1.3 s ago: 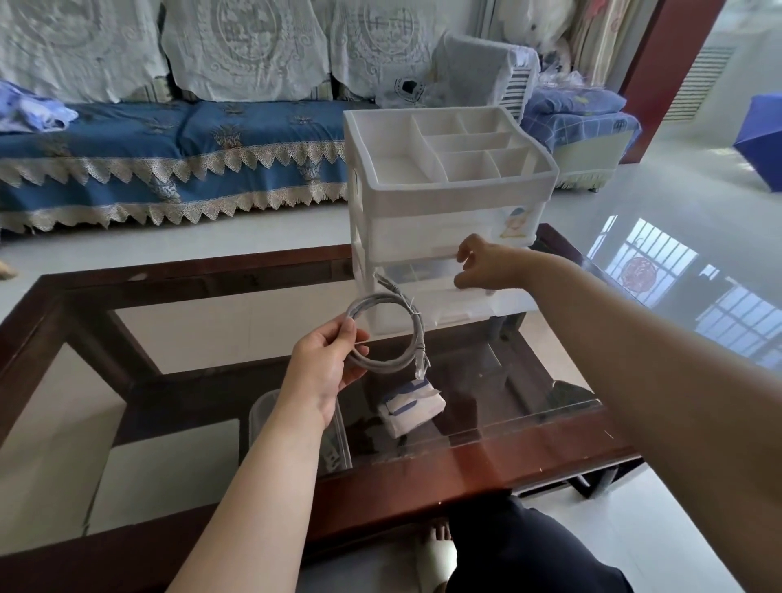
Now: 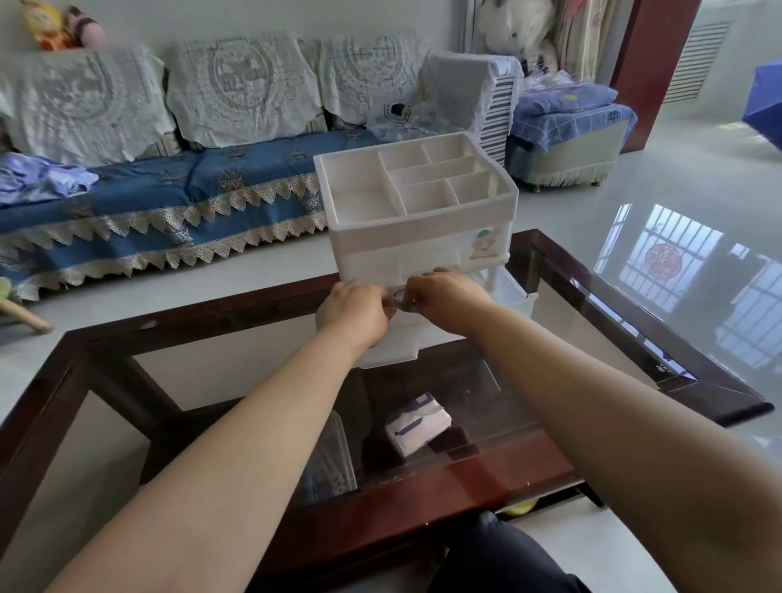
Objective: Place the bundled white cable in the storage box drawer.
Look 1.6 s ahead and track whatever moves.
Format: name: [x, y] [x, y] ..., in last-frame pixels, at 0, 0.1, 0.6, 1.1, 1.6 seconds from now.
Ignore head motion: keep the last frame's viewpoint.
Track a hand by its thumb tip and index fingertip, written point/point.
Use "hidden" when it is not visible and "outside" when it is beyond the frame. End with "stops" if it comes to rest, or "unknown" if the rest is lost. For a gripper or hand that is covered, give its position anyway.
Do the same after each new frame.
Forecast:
translucent plastic drawer: [450, 326] [450, 326] [446, 327] [435, 308] [427, 297]
left hand: [389, 302]/[387, 298] [384, 295]/[383, 292] [370, 258]/[359, 223] [370, 258]/[360, 220] [367, 266]/[363, 221]
right hand: [404, 301]/[407, 301] [412, 306]/[412, 314] [414, 341]/[410, 318] [409, 320]/[412, 291] [411, 286]/[429, 295]

